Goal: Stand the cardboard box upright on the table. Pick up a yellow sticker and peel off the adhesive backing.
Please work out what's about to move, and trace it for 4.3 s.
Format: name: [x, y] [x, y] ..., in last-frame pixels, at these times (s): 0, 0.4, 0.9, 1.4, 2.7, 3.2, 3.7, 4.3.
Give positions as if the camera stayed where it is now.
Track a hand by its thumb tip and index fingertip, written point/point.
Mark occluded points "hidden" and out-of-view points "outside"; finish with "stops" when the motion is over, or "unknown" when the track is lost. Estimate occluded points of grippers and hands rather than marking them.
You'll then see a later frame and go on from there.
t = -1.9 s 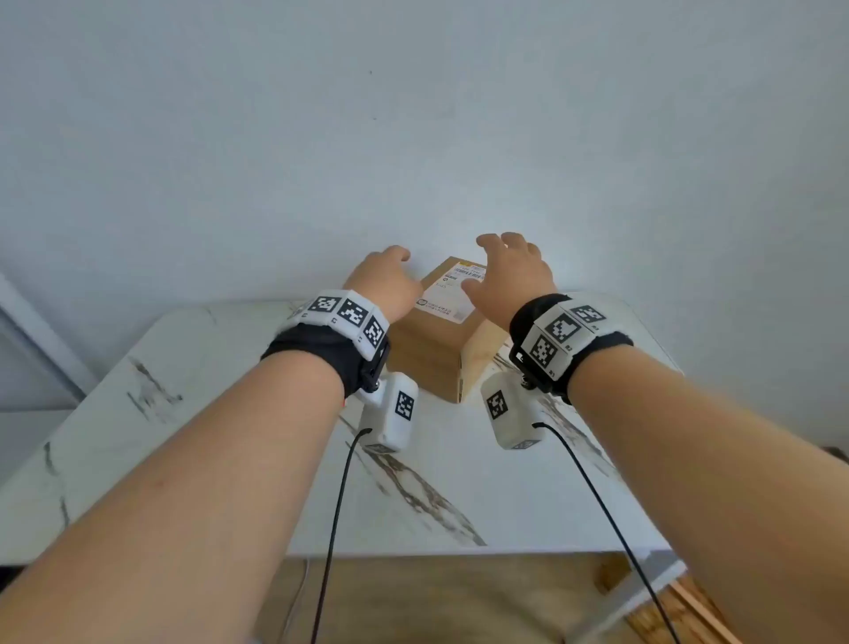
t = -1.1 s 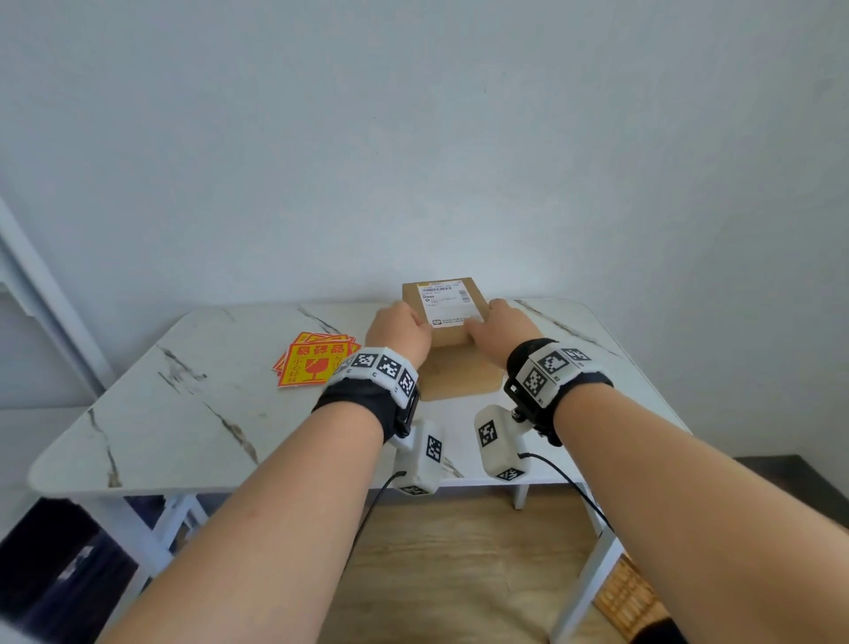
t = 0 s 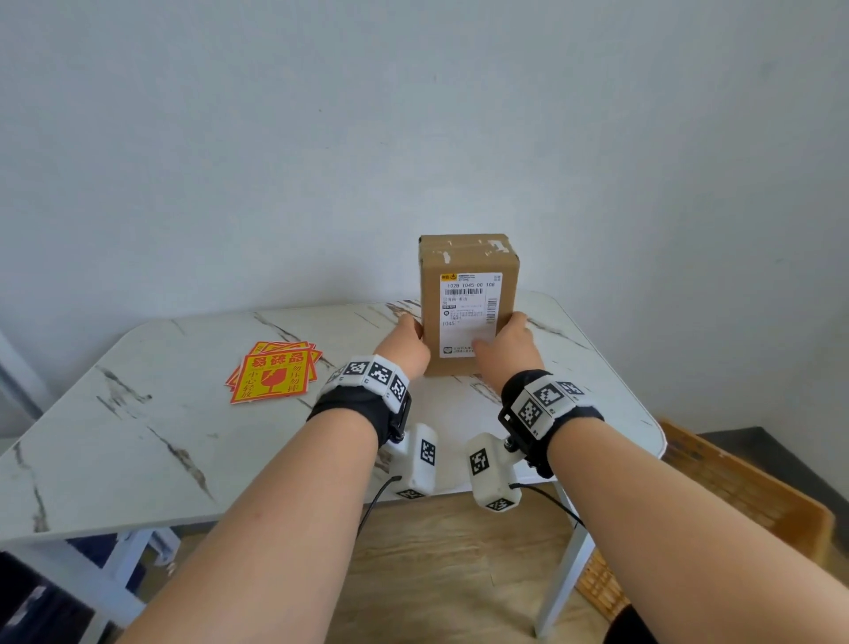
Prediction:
yellow and red fragile sticker: [271, 376] [271, 376] [271, 376] [292, 380] [305, 383] [372, 436] [429, 441] [428, 433]
left hand: [419, 346]/[419, 334] [359, 324]/[370, 303] [260, 382]/[256, 385] [299, 387]/[298, 392] [285, 371]/[294, 367] [357, 389]/[355, 381] [395, 421]/[395, 419] [391, 419]/[387, 430]
right hand: [485, 340]/[504, 323] [466, 280]/[491, 226] [340, 333]/[347, 286] [331, 380]/[343, 391] [360, 371]/[358, 378] [423, 388]/[419, 389] [446, 406]/[436, 392] [442, 419]/[425, 416]

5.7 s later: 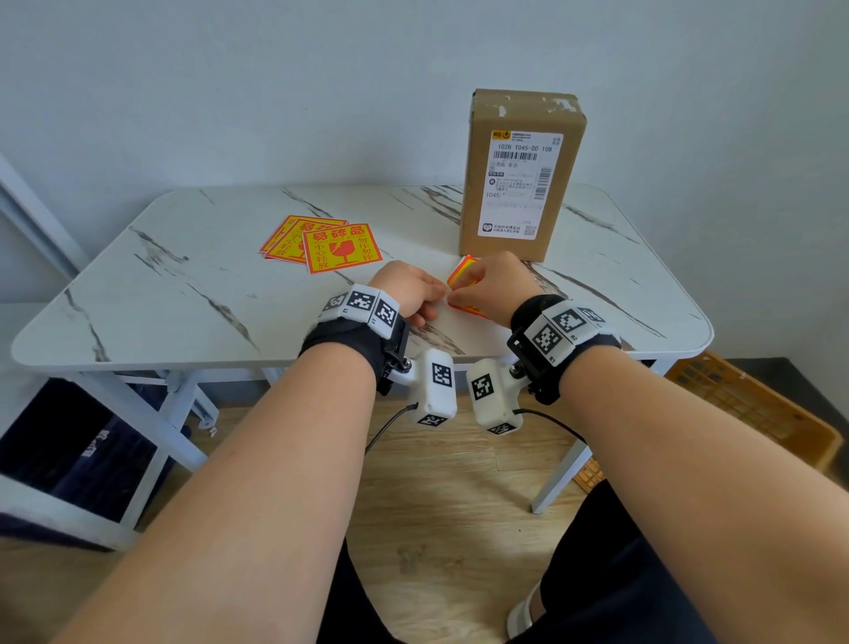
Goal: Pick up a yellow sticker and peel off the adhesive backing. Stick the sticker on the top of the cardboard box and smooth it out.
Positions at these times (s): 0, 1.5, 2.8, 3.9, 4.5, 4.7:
brown cardboard box: [519, 177] [519, 177] [519, 177] [507, 171] [499, 181] [499, 181]
yellow and red fragile sticker: [463, 277] [461, 259] [467, 186] [582, 67] [547, 35] [531, 34]
left hand: [444, 286]/[447, 293] [329, 277]/[316, 268] [442, 196]/[431, 200] [469, 111]/[463, 123] [438, 84]/[425, 90] [457, 34]/[433, 56]
right hand: [450, 293]/[449, 292] [510, 235]/[506, 221] [497, 194]/[505, 211] [577, 115]/[588, 75] [579, 65]/[576, 53] [560, 77]/[561, 67]

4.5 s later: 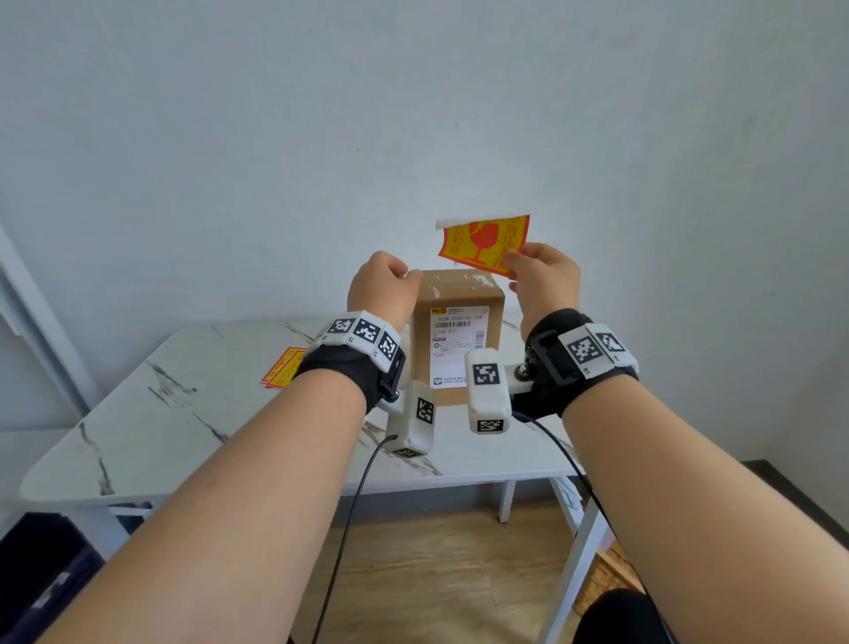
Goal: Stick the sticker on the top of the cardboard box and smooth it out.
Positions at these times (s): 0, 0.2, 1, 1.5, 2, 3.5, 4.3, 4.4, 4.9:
yellow and red fragile sticker: [484, 242] [475, 238] [453, 260] [456, 267] [454, 267] [452, 274] [456, 278] [456, 281] [454, 285]
left hand: [412, 267]/[403, 267] [423, 238]/[408, 246] [429, 276]/[420, 268] [429, 281]/[423, 270] [427, 283]/[421, 269] [430, 284]/[436, 284] [434, 275]/[453, 271] [430, 277]/[453, 270] [434, 280]/[439, 265]
right hand: [509, 257]/[504, 253] [497, 263]/[496, 260] [489, 268]/[496, 251] [490, 275]/[497, 254] [486, 278]/[496, 253] [491, 281]/[493, 259] [482, 281]/[457, 284] [476, 281]/[449, 279] [479, 277]/[463, 268]

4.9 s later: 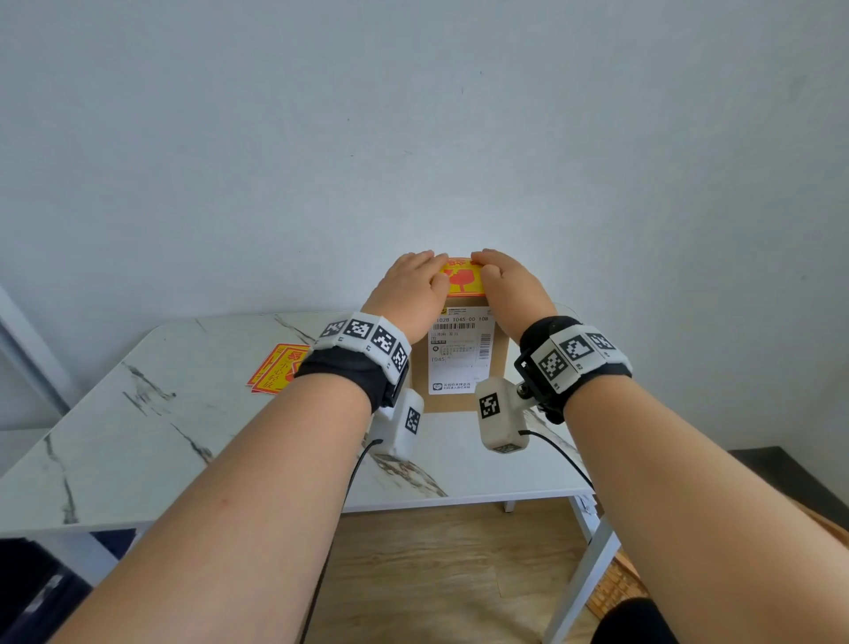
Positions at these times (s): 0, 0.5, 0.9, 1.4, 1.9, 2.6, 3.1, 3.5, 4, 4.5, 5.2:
brown cardboard box: [460, 340] [460, 340] [460, 340] [461, 345] [463, 347] [459, 308] [449, 314] [449, 313] [448, 312] [452, 309] [451, 294]
yellow and red fragile sticker: [460, 277] [460, 278] [461, 276] [462, 282] [463, 288] [462, 290] [453, 307] [451, 308] [448, 308] [454, 291] [451, 254]
left hand: [437, 273]/[442, 253] [443, 275]/[434, 253] [439, 271]/[432, 253] [445, 273]/[441, 263] [455, 281]/[445, 265] [458, 289]/[426, 246] [433, 283]/[415, 253] [429, 283]/[420, 256] [428, 283]/[434, 269] [422, 277]/[410, 250] [414, 272]/[409, 262]
right hand: [490, 268]/[471, 256] [488, 269]/[474, 255] [464, 276]/[479, 255] [480, 268]/[469, 256] [480, 271]/[468, 270] [490, 275]/[496, 270] [479, 278]/[465, 243] [478, 279]/[450, 265] [470, 281]/[463, 261] [476, 262]/[480, 238] [488, 274]/[499, 259]

